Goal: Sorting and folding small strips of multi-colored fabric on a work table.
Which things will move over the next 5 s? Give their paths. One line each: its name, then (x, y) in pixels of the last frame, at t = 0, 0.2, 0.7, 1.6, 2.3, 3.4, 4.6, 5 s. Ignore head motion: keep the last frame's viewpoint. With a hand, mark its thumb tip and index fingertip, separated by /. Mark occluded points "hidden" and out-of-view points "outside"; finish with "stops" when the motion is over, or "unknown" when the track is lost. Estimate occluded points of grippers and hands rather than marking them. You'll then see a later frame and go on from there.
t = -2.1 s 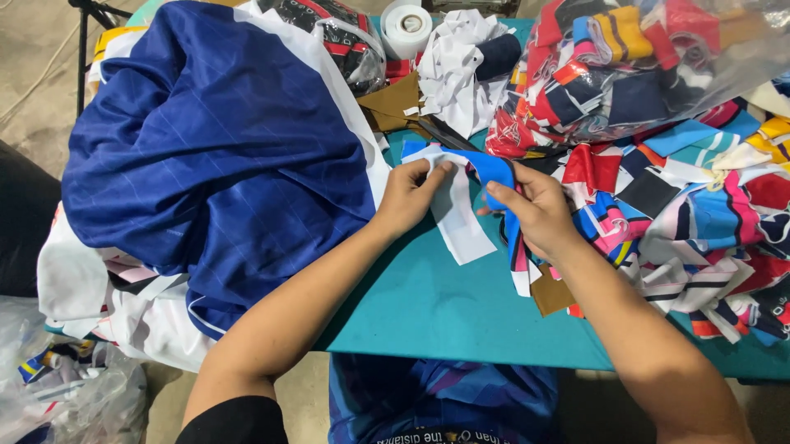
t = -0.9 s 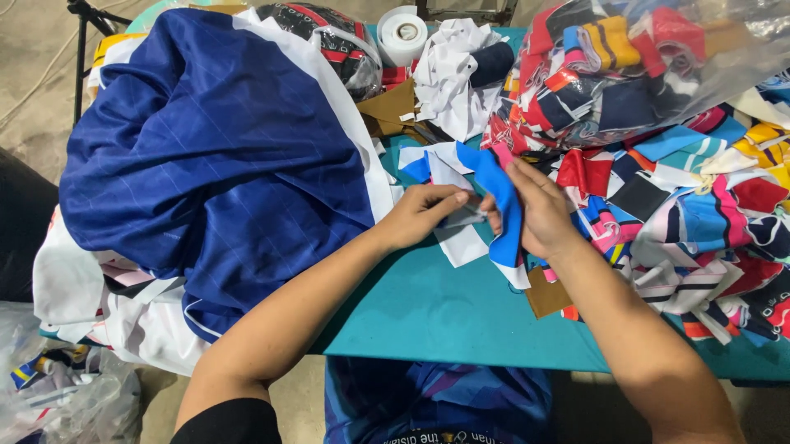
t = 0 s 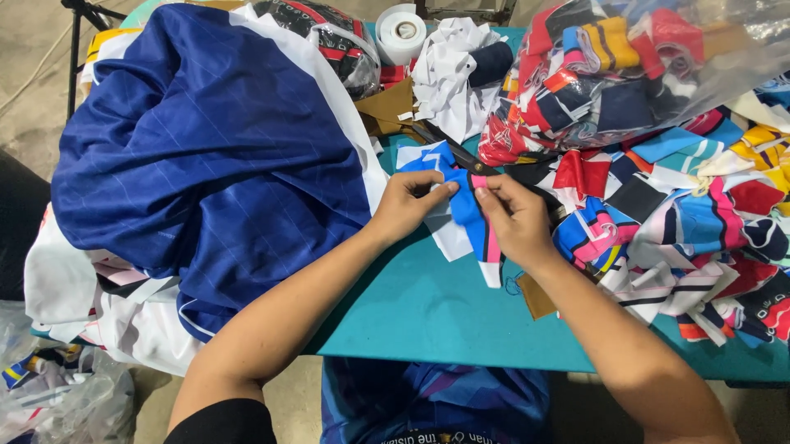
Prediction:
blue, pink and white striped fabric strip: (469, 207) (458, 204) (457, 198) (449, 188) (449, 185) (462, 172) (444, 171) (446, 177)
left hand: (455, 183)/(454, 193) (448, 177)/(452, 178) (453, 184)/(459, 168) (442, 178)/(435, 152) (443, 170)/(433, 139) (450, 168)/(427, 140) (444, 170)/(432, 155) (444, 172)/(452, 154)
right hand: (478, 189)/(470, 192) (460, 203)/(458, 205) (459, 200)/(464, 175) (525, 236)/(536, 215) (471, 181)/(479, 167) (472, 188)/(473, 167) (523, 223)/(510, 204) (509, 183)/(498, 159)

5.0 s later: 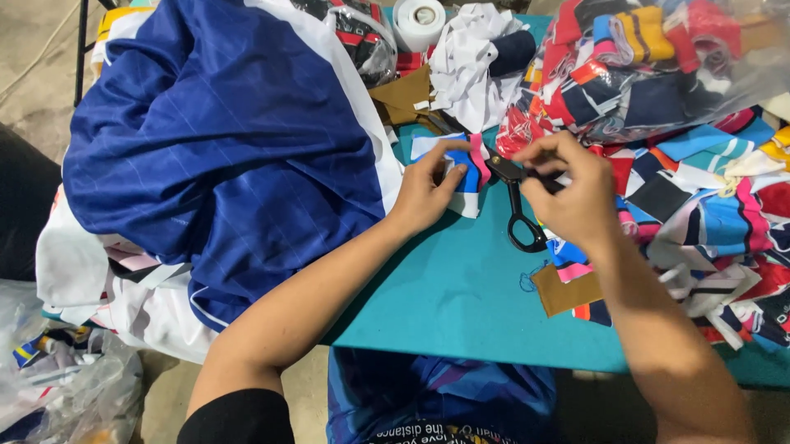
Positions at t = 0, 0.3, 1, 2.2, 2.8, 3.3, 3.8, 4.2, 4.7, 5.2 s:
blue, pink and white striped fabric strip: (462, 170) (458, 167) (459, 165) (467, 175) (467, 171) (468, 182) (448, 152) (488, 153) (550, 164) (557, 203)
left hand: (459, 165)/(469, 147) (468, 173)/(477, 163) (454, 167)/(474, 146) (465, 172)/(473, 149) (461, 168)/(473, 145) (465, 157)/(455, 122) (398, 71)/(371, 26) (356, 70)/(342, 39) (390, 109)/(377, 70) (407, 158)/(408, 155)
right hand: (528, 178)/(518, 153) (518, 181)/(517, 121) (490, 180)/(489, 205) (482, 197)/(480, 151) (482, 192)/(484, 158) (480, 218)/(474, 209) (509, 231)/(496, 225) (623, 246)/(615, 237) (711, 214)/(719, 228) (706, 214)/(699, 214)

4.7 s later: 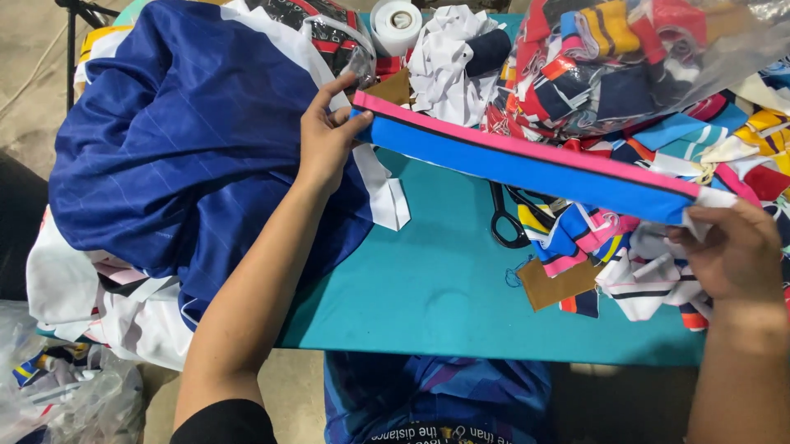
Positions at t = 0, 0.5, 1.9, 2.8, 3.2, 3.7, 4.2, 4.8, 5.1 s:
blue, pink and white striped fabric strip: (531, 160) (541, 198) (520, 208) (533, 159) (529, 169) (526, 169) (528, 170) (552, 183) (553, 183)
left hand: (371, 114)/(357, 77) (392, 161)/(392, 158) (405, 180)/(407, 180) (368, 133)/(367, 132) (369, 132)/(369, 131) (370, 133)/(369, 134) (373, 130)/(372, 136) (395, 158)/(396, 158) (396, 159)/(396, 159)
right hand: (691, 203)/(699, 216) (686, 203)/(680, 203) (635, 180)/(630, 163) (694, 162)/(694, 155) (687, 167)/(713, 144) (681, 167)/(675, 165) (680, 176)/(701, 153) (716, 161)/(711, 162) (717, 161)/(723, 181)

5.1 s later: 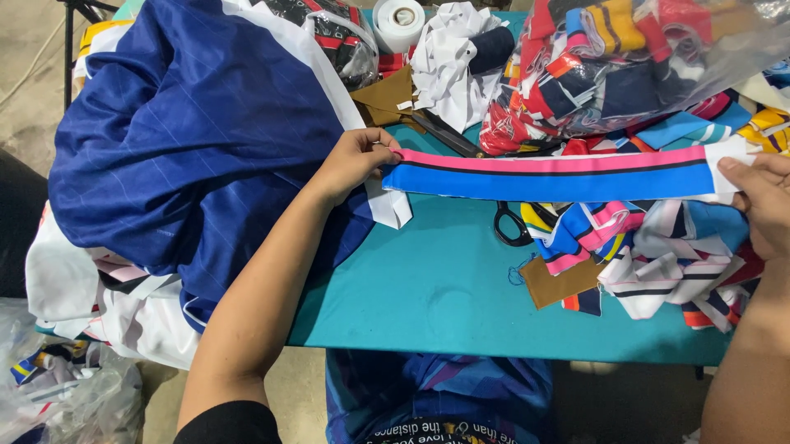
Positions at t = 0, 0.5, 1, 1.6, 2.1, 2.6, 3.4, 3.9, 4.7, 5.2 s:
blue, pink and white striped fabric strip: (558, 179) (560, 175) (544, 179) (463, 182) (457, 183) (498, 181) (501, 181) (501, 181) (435, 191) (464, 188)
left hand: (401, 154)/(401, 153) (394, 163)/(397, 162) (410, 175)/(413, 174) (415, 178)/(414, 169) (411, 175)/(411, 167) (408, 166)/(411, 164) (404, 169)/(407, 173) (409, 172)/(404, 176) (412, 173)/(413, 165) (412, 179)/(418, 166)
right hand: (722, 158)/(729, 178) (732, 160)/(757, 152) (663, 148)/(679, 137) (473, 160)/(481, 137) (464, 167)/(466, 137) (421, 186)/(418, 165) (423, 171)/(426, 155) (422, 170)/(424, 159) (424, 183)/(414, 168) (531, 195)/(520, 157)

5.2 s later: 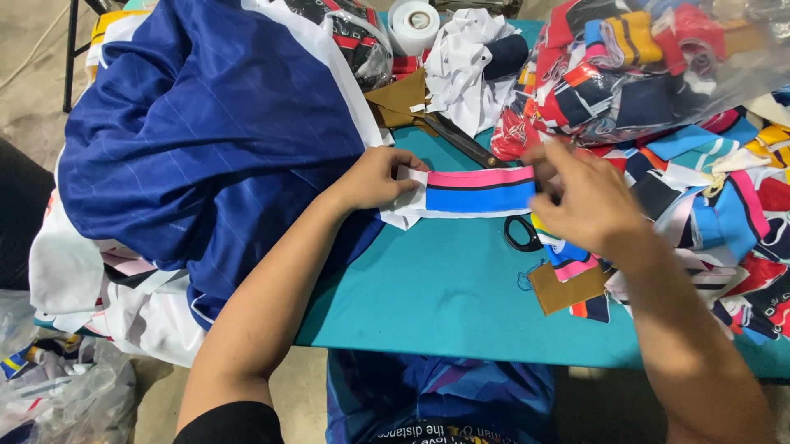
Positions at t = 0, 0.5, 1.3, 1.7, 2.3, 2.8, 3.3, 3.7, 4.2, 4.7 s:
blue, pink and white striped fabric strip: (472, 194) (466, 192) (466, 198) (475, 201) (466, 240) (475, 211) (476, 215) (482, 208) (478, 219) (472, 222)
left hand: (420, 183)/(426, 171) (428, 174)/(434, 168) (427, 172)/(445, 159) (440, 196)/(448, 186) (438, 190)/(441, 187) (438, 190)/(446, 185) (437, 197)/(445, 189) (438, 185)/(445, 184) (436, 201)/(446, 191) (435, 203)/(442, 193)
right hand: (539, 203)/(529, 165) (474, 161)/(474, 144) (487, 212)/(492, 197) (499, 215)/(498, 197) (470, 236)/(481, 238) (505, 217)/(503, 208) (510, 236)/(506, 217) (526, 232)/(524, 224) (519, 242)/(508, 230) (513, 244)/(505, 231)

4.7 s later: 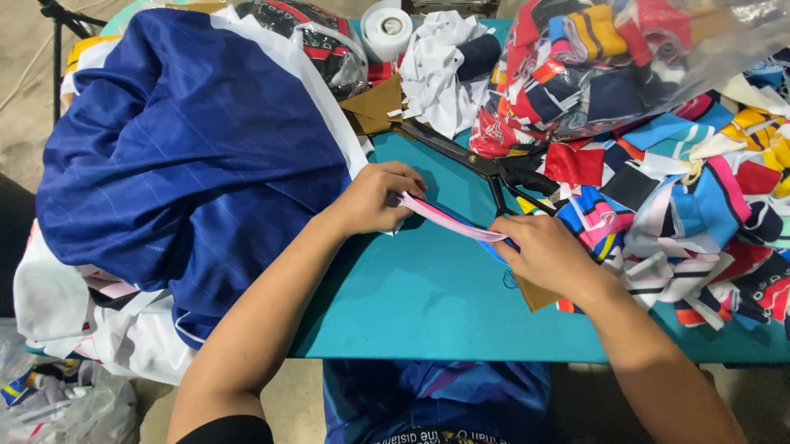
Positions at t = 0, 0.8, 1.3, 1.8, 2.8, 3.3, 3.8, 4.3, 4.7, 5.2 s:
blue, pink and white striped fabric strip: (454, 224) (480, 203) (478, 203) (487, 201) (471, 205) (422, 214) (446, 210) stops
left hand: (416, 207)/(421, 197) (421, 210)/(426, 206) (415, 205)/(406, 182) (432, 235)/(438, 210) (432, 198)/(418, 200) (419, 172)/(407, 179) (422, 211)/(426, 195) (414, 209)/(423, 202) (410, 213)/(420, 207) (428, 207)/(414, 207)
right hand: (497, 243)/(488, 231) (537, 191)/(541, 185) (532, 191)/(536, 184) (545, 180)/(553, 169) (517, 174)/(521, 163) (416, 200)/(423, 185) (475, 185)/(486, 180) (478, 199)/(482, 195) (478, 196)/(483, 190) (473, 190)/(471, 184)

